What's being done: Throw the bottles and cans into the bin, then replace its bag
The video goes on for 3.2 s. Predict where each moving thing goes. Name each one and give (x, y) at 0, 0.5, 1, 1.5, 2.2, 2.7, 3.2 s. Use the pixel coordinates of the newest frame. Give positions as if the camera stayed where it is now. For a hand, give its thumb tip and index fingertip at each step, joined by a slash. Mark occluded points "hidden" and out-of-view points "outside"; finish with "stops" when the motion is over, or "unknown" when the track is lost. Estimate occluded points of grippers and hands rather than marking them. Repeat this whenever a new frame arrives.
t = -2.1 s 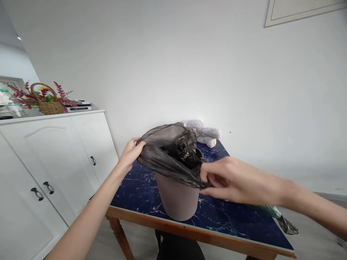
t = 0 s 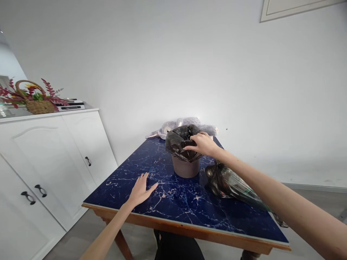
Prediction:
mauve plastic bin: (185, 163) (210, 154) stops
empty black bin bag: (183, 142) (212, 135) (216, 136) stops
right hand: (184, 148)/(193, 145) (206, 137)/(211, 134) (190, 192)/(189, 195) (196, 193)/(197, 201) stops

